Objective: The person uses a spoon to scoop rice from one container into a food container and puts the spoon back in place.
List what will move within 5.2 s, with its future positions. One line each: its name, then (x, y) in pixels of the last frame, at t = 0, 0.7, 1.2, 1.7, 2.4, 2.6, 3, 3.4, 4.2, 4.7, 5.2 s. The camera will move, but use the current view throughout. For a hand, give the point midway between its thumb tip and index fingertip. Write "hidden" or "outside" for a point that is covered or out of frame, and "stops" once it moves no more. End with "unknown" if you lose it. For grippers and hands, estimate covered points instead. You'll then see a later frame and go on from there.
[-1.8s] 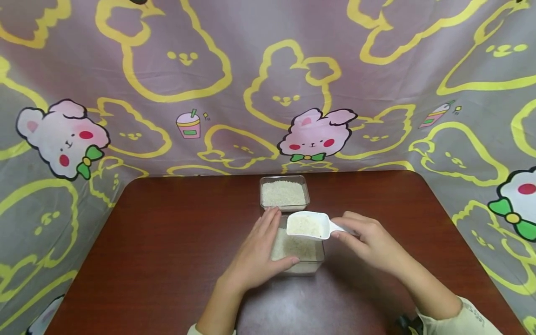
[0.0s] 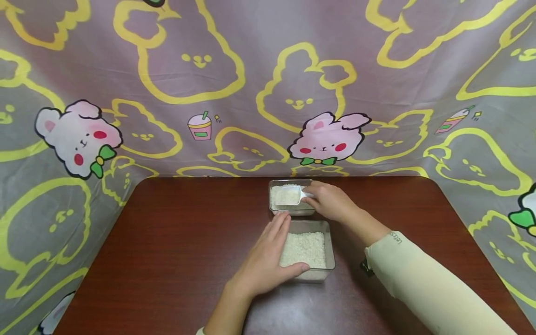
white plastic scoop: (293, 195) (305, 195) (315, 195) (321, 192) (324, 190) (326, 191) (326, 231) (312, 240) (298, 240) (300, 244) (301, 246)
right hand: (301, 197) (314, 198) (327, 194) (336, 193) (337, 195) (339, 198) (340, 235) (326, 239) (307, 249) (308, 247) (312, 249)

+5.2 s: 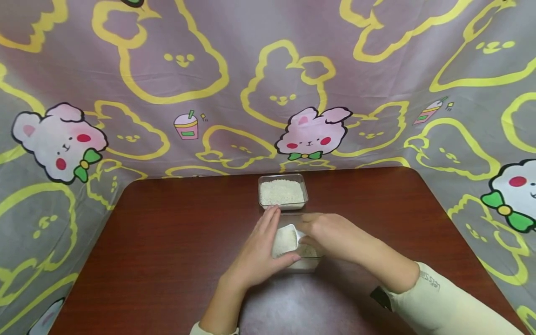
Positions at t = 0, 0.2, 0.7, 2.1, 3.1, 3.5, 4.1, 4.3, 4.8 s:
white plastic scoop: (290, 238) (296, 236) (307, 232) (304, 182) (303, 180) (305, 181) (305, 185) stops
right hand: (301, 240) (306, 237) (320, 236) (316, 186) (313, 183) (315, 184) (319, 183) (319, 181) (317, 187)

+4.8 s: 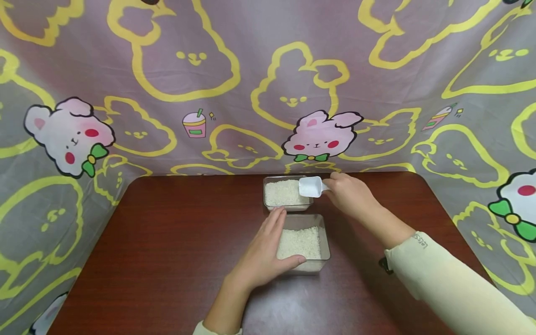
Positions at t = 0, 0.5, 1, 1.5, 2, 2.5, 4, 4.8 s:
white plastic scoop: (313, 187) (312, 182) (318, 185) (307, 233) (297, 240) (296, 243) (320, 219) (302, 182)
right hand: (324, 190) (322, 187) (330, 192) (322, 234) (304, 250) (308, 248) (334, 223) (312, 185)

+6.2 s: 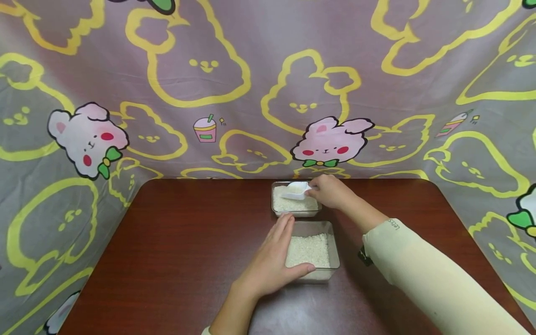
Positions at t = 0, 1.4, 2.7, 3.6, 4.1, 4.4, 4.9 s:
white plastic scoop: (299, 191) (305, 193) (332, 221) (302, 249) (311, 244) (322, 239) (330, 228)
right hand: (310, 195) (316, 189) (345, 226) (312, 252) (322, 248) (335, 244) (345, 232)

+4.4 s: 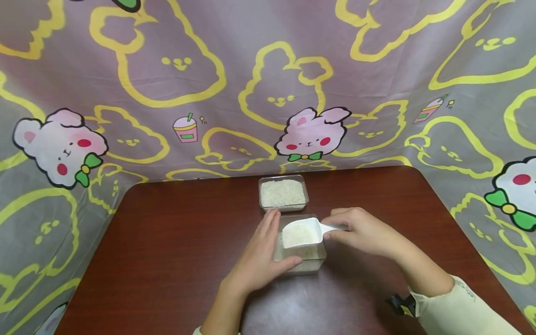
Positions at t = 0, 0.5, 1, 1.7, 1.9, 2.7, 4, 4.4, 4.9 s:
white plastic scoop: (307, 232) (315, 220) (309, 186) (295, 189) (295, 189) (304, 186) (304, 185) (302, 180) (303, 177)
right hand: (320, 235) (329, 223) (319, 190) (304, 193) (304, 192) (315, 191) (319, 181) (316, 176) (315, 180)

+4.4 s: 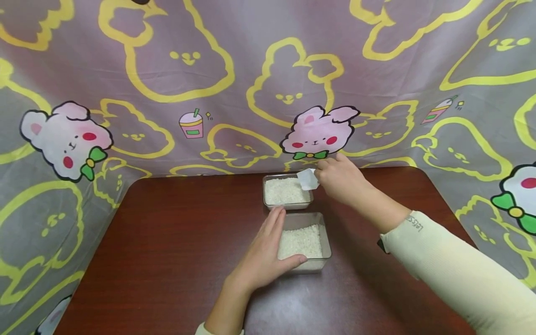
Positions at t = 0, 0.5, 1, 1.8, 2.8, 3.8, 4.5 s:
white plastic scoop: (308, 179) (309, 176) (312, 178) (307, 231) (299, 237) (320, 210) (304, 181)
right hand: (322, 175) (321, 179) (324, 182) (322, 228) (311, 240) (334, 214) (314, 183)

